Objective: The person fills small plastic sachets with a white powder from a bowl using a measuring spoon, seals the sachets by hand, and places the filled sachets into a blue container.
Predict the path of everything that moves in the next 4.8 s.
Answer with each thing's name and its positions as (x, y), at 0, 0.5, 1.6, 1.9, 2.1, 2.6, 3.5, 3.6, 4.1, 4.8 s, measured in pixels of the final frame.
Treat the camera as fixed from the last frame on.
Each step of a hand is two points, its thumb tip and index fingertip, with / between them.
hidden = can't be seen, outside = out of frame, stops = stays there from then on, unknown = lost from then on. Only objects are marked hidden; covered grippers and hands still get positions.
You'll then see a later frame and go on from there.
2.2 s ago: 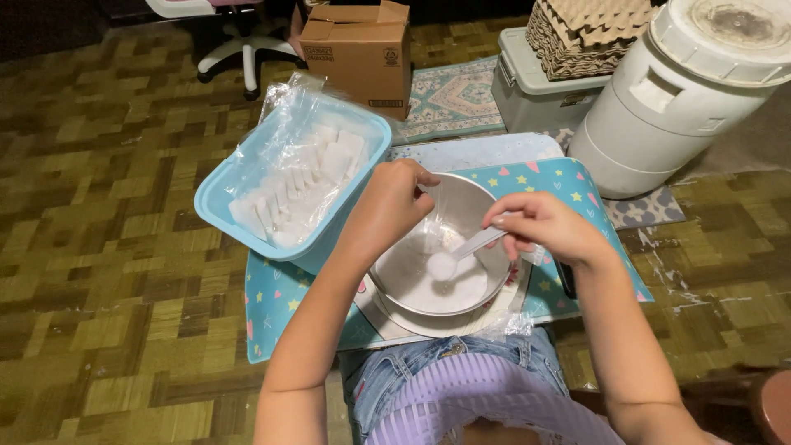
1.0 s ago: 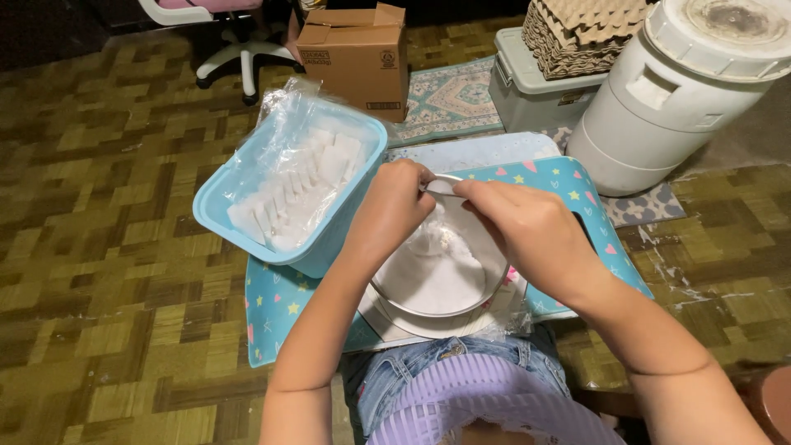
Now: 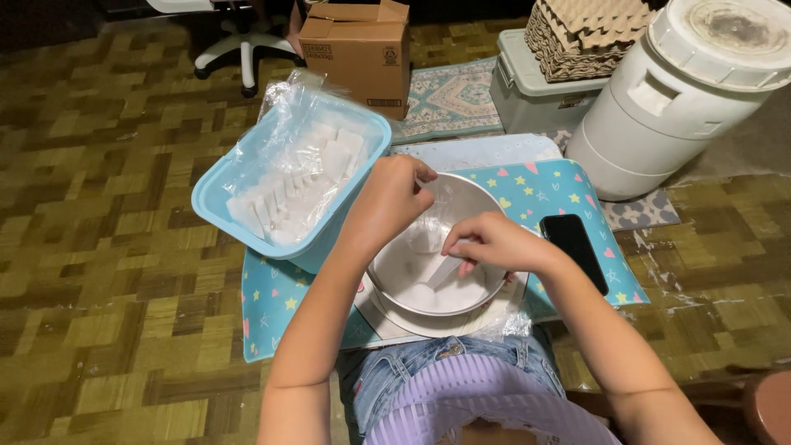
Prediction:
white plastic measuring spoon: (442, 273) (501, 205) (464, 269) (459, 285) stops
clear plastic sachet: (428, 222) (429, 223) (426, 221) (426, 221) (430, 222) (443, 217) (458, 166) (458, 163) (447, 169) (447, 202)
left hand: (420, 192)/(429, 177) (424, 195)/(433, 179) (422, 190)/(431, 172) (423, 192)/(435, 177) (430, 191)/(442, 175) (444, 243)/(433, 175) (445, 222)/(438, 217) (443, 221)/(438, 215) (450, 234)/(441, 214) (444, 213)/(436, 207)
right hand: (452, 251)/(444, 256) (557, 176)/(545, 182) (485, 274)/(469, 280) (451, 247)/(459, 232) (431, 226)/(438, 206) (450, 192)/(447, 196) (455, 168)/(454, 166) (453, 163)/(451, 161) (430, 198)/(431, 177) (441, 172)/(440, 170)

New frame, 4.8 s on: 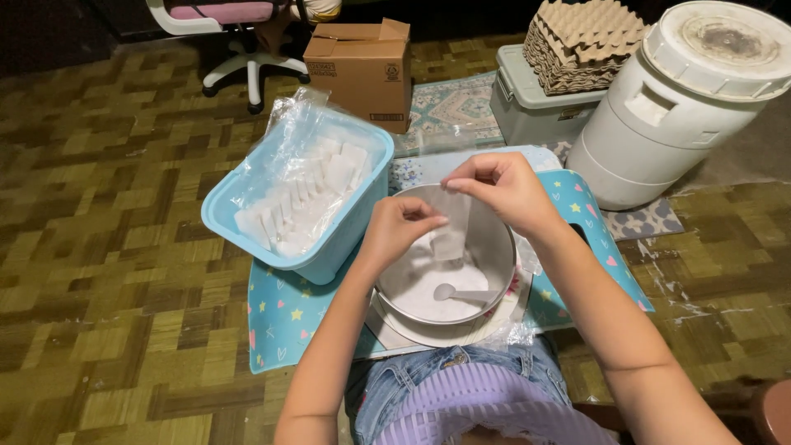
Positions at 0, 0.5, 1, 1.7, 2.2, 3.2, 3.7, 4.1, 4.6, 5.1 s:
clear plastic sachet: (451, 213) (441, 222) (435, 226) (430, 227) (431, 221) (434, 219) stops
left hand: (448, 224)/(441, 217) (441, 208)/(435, 203) (442, 226)/(434, 206) (437, 220)/(431, 213) (437, 226)/(432, 220) (436, 222)/(430, 219) (440, 216)/(428, 215) (432, 201)/(424, 204) (442, 234)/(434, 223) (443, 237)/(435, 225)
right hand: (445, 184)/(444, 182) (430, 186)/(427, 173) (423, 211)/(436, 206) (427, 204)/(430, 199) (433, 201)/(442, 201) (433, 195)/(424, 194) (440, 189)/(431, 193) (436, 194)/(434, 192) (433, 206)/(445, 204) (430, 196)/(435, 195)

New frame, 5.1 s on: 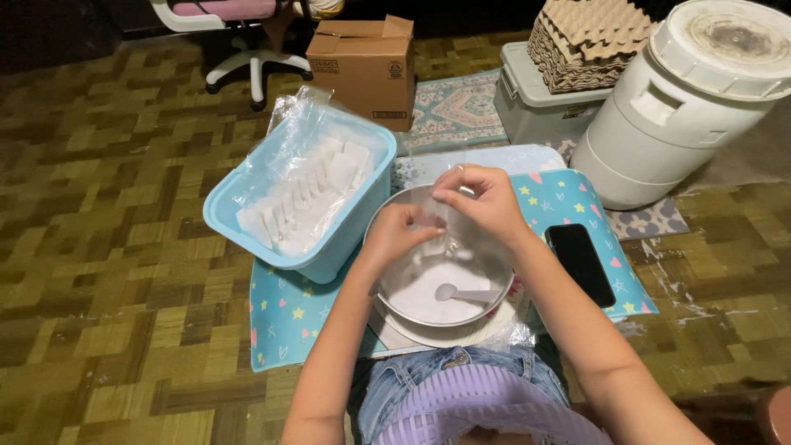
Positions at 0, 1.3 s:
clear plastic sachet: (441, 222) (336, 68)
left hand: (445, 237)/(438, 225) (308, 191)/(312, 192)
right hand: (432, 197)/(437, 196) outside

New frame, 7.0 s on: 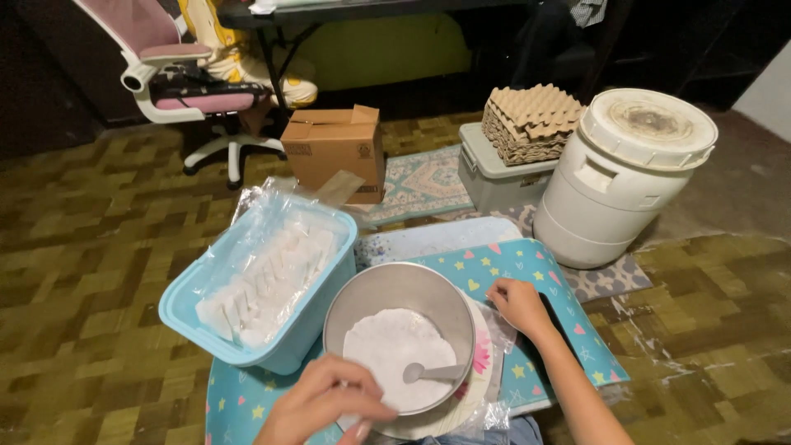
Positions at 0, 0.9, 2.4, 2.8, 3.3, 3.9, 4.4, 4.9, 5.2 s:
clear plastic sachet: (497, 324) (397, 321) (393, 323) (389, 325) (389, 326) (387, 327) (390, 327) (396, 330) (402, 326)
left hand: (379, 423)/(400, 419) (374, 267)/(381, 259) (390, 298)/(392, 295) (386, 295)/(388, 304) (387, 297)/(385, 305) (382, 292)/(375, 305) (384, 299)/(393, 289) (390, 303)/(396, 306) (393, 305)/(388, 318)
right hand: (490, 291)/(491, 302) (415, 349)/(422, 353) (400, 294)/(401, 303) (397, 299)/(401, 307) (407, 289)/(393, 287) (396, 297)/(395, 305) (398, 298)/(399, 301) (396, 297)/(403, 308) (403, 293)/(411, 305)

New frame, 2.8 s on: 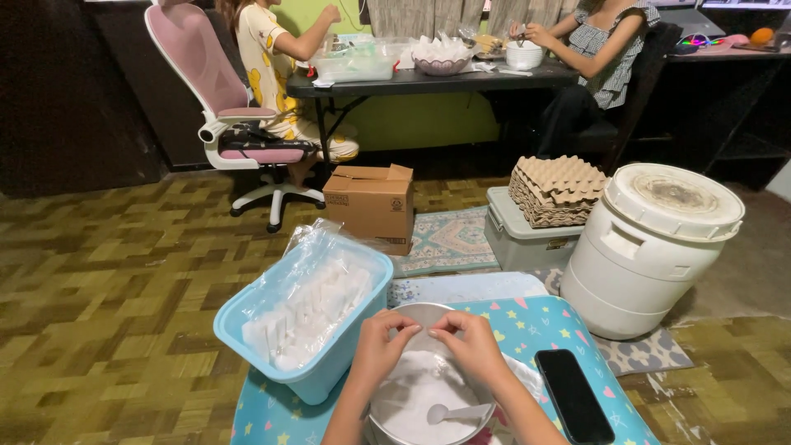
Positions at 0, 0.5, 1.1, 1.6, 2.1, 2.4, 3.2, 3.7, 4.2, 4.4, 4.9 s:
white plastic measuring spoon: (457, 413) (457, 413) (457, 413) (457, 413) (457, 413) (457, 413) (457, 413) (457, 413) (457, 413) (457, 413) (443, 405)
left hand: (420, 326)/(422, 334) (421, 328)/(419, 335) (417, 322)/(410, 333) (420, 327)/(428, 318) (425, 331)/(430, 335) (428, 332)/(423, 344) (426, 333)/(416, 348) (416, 332)/(414, 340) (401, 341)/(418, 330) stops
right hand: (430, 332)/(433, 340) (439, 323)/(427, 320) (431, 326)/(429, 334) (432, 327)/(433, 331) (430, 327)/(436, 338) (437, 323)/(444, 336) (424, 356)/(439, 363) (422, 352)/(419, 353) (431, 358)/(413, 346) (434, 370)/(421, 352) (468, 399)/(473, 397)

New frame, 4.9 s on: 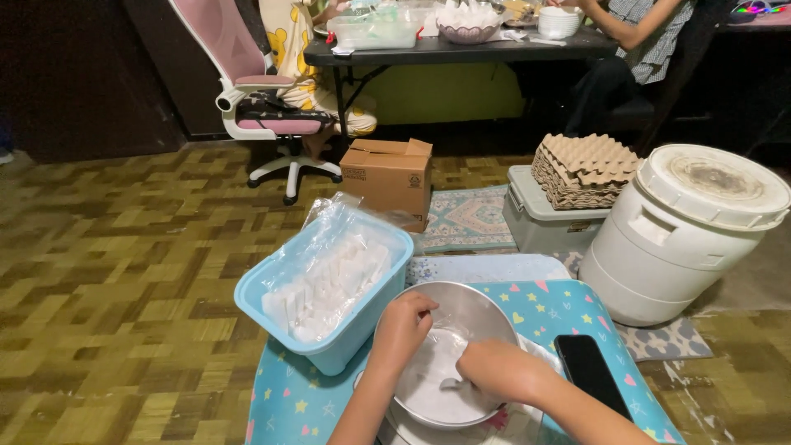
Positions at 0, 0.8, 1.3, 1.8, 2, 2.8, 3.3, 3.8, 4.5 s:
white plastic measuring spoon: (460, 384) (448, 394) (475, 344) (475, 313) (467, 315) (484, 319) (468, 379) (474, 345) (451, 319)
left hand: (421, 316)/(439, 306) (424, 314)/(440, 305) (427, 314)/(442, 306) (436, 319)/(451, 310) (439, 320)/(452, 311) (421, 320)/(435, 307) stops
right hand: (486, 380)/(491, 379) (457, 377)/(446, 387) (494, 319)/(490, 328) (487, 319)/(487, 310) (468, 322)/(470, 310) (496, 322)/(483, 320) (468, 352)/(471, 370) (498, 317)/(489, 329) (459, 332)/(452, 318)

